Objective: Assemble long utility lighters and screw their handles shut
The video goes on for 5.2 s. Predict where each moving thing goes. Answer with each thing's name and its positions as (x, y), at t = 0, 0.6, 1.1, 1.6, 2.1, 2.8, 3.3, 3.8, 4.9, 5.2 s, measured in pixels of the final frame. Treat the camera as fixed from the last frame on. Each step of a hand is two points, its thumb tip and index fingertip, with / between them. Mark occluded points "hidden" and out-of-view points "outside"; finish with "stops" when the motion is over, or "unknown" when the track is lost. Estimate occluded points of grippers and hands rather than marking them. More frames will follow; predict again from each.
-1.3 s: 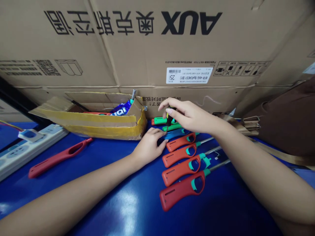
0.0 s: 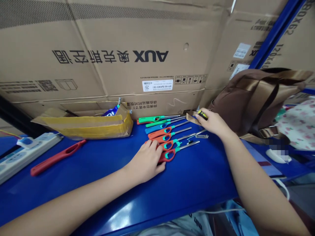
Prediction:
black and yellow screwdriver: (202, 115) (202, 119) (201, 121) (198, 123) (197, 123) (195, 123) (191, 126) stops
dark red utility lighter: (167, 156) (163, 145) (159, 139) (156, 126) (159, 126) (153, 126) stops
orange utility lighter: (167, 146) (164, 139) (158, 134) (155, 123) (150, 123) (144, 123) stops
red handle cover half: (58, 157) (58, 157) (58, 157) (58, 157) (58, 157) (58, 157) (81, 164) (106, 171) (162, 156) (162, 157)
red handle base half: (58, 159) (58, 159) (58, 159) (58, 159) (58, 159) (58, 159) (83, 166) (108, 173) (164, 160) (163, 159)
left hand: (162, 162)/(162, 155) (157, 152)/(158, 149) (157, 148)/(154, 140) (155, 132)/(153, 129) (166, 138)/(162, 123) (159, 140)/(166, 136) (92, 144)/(94, 141) (111, 175)/(113, 169) (155, 167)/(155, 150) (153, 164)/(154, 150)
right hand: (195, 116)/(197, 117) (199, 123)/(199, 120) (196, 124)/(195, 122) (196, 127)/(194, 121) (197, 128)/(193, 123) (194, 126)/(189, 122) (194, 120)/(191, 121) (173, 135)/(169, 136) (169, 161)/(167, 155) (169, 162)/(166, 155)

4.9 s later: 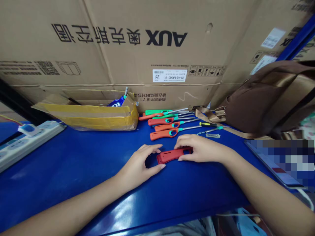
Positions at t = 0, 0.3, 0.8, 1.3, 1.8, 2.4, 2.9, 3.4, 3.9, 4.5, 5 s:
red handle cover half: (173, 155) (172, 155) (169, 152) (165, 146) (162, 143) stops
red handle base half: (173, 158) (172, 158) (173, 144) (168, 167) (167, 167) (163, 160) (162, 157) (159, 155) (159, 156) (161, 155) (162, 155)
metal nozzle tube with igniter and wires: (211, 130) (211, 130) (211, 130) (211, 130) (203, 128) (196, 126) (181, 132) (176, 140) (177, 146) (179, 151) (179, 152)
left hand: (163, 164)/(164, 146) (161, 162)/(162, 146) (156, 157)/(157, 144) (153, 152)/(155, 142) (162, 177)/(170, 156) (153, 165)/(164, 152) (155, 163)/(163, 154) (155, 156)/(155, 145) (160, 164)/(160, 148) (156, 155)/(158, 157) (157, 156)/(160, 152)
right hand: (179, 160)/(176, 153) (178, 160)/(175, 153) (180, 139)/(177, 143) (173, 157)/(173, 162) (195, 132)/(194, 134) (206, 124)/(206, 123) (184, 134)/(184, 133) (180, 141)/(176, 142) (181, 145)/(179, 149) (184, 153)/(182, 153) (184, 153)/(181, 155)

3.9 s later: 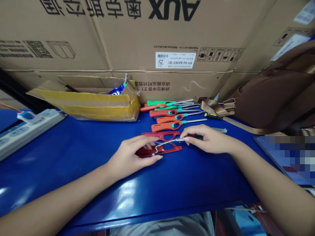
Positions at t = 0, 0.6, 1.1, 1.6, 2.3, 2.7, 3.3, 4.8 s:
metal nozzle tube with igniter and wires: (179, 140) (181, 145) (182, 145) (181, 147) (176, 150) (177, 148) (176, 152) (177, 151)
small green plastic trigger: (190, 131) (190, 131) (190, 131) (190, 131) (190, 131) (190, 131) (190, 131) (170, 145)
left hand: (160, 157)/(161, 141) (157, 148)/(159, 150) (158, 148)/(161, 144) (157, 148)/(160, 146) (158, 151)/(163, 145) (159, 157)/(162, 145) (161, 158)/(164, 152) (160, 151)/(163, 149)
right hand: (184, 139)/(182, 142) (186, 147)/(185, 147) (186, 147)/(183, 149) (186, 147)/(185, 151) (176, 147)/(177, 149) (169, 150)/(163, 147) (170, 153)/(163, 153) (175, 145)/(175, 150)

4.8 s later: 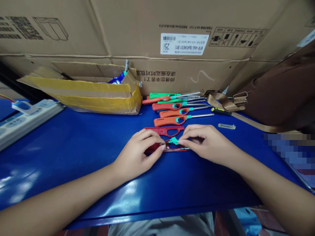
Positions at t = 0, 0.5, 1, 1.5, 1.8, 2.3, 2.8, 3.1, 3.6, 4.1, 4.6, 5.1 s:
metal nozzle tube with igniter and wires: (185, 149) (185, 149) hidden hidden hidden hidden hidden hidden (184, 144) (182, 147) (182, 148) (225, 140)
small green plastic trigger: (174, 141) (173, 144) (170, 145) (169, 146) (169, 145) (169, 145) (171, 147) (170, 146) (169, 144) (172, 144) stops
clear plastic fuel tank: (226, 127) (226, 127) (226, 127) (226, 127) (226, 127) (226, 127) (226, 127) (226, 127) (226, 127) (226, 127) (226, 127) (218, 125)
left hand: (164, 147)/(167, 146) (163, 152)/(166, 146) (163, 152)/(167, 143) (163, 151)/(166, 145) (162, 151)/(165, 145) (163, 151)/(165, 145) (163, 153)/(170, 146) (162, 153)/(170, 145) (162, 151)/(169, 146) (161, 152)/(167, 151) (162, 152)/(168, 152) (165, 152)/(168, 149)
right hand: (179, 142)/(180, 146) (179, 146)/(177, 149) (178, 147)/(175, 150) (177, 149)/(176, 152) (177, 148)/(175, 153) (178, 148)/(176, 152) (181, 151)/(175, 151) (178, 155)/(174, 153) (178, 137)/(182, 137) (184, 144)/(180, 142) (182, 148)/(185, 148) (215, 118)/(213, 116)

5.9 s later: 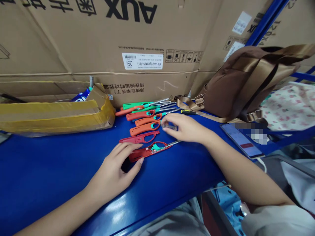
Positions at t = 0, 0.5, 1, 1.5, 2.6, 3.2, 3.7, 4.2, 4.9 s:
red handle base half: (147, 151) (144, 153) (141, 155) stops
clear plastic fuel tank: (170, 126) (146, 156) (137, 148) (135, 148) (134, 154) (133, 149) (134, 150) stops
left hand: (141, 159)/(143, 147) (145, 158)/(143, 148) (136, 149)/(134, 146) (138, 151)/(138, 148) (137, 154)/(139, 150) (136, 149)/(136, 148) (135, 150)/(137, 149) (136, 151)/(138, 149) (136, 153)/(138, 150)
right hand: (165, 130)/(163, 128) (142, 172)/(138, 154) (154, 154)/(153, 153) (156, 153)/(156, 154) (147, 154)/(150, 154) (146, 151)/(150, 152) stops

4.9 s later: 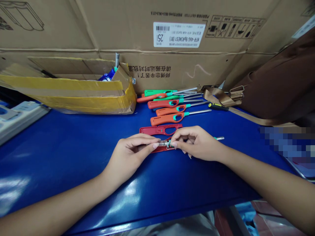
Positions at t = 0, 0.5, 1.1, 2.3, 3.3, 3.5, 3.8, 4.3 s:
clear plastic fuel tank: (161, 143) (161, 143) (159, 145) (156, 147) (157, 149) stops
left hand: (159, 145)/(161, 142) (158, 144)/(161, 142) (161, 149)/(166, 144) (156, 148)/(163, 143) (157, 152)/(164, 149) (160, 152)/(166, 148) (153, 144)/(160, 139) (149, 140)/(156, 126)
right hand: (170, 144)/(172, 146) (169, 144)/(171, 146) (171, 142)/(171, 144) (173, 143)/(168, 141) (172, 146)/(167, 144) (170, 146)/(167, 144) (179, 132)/(174, 132) (179, 130)/(181, 130)

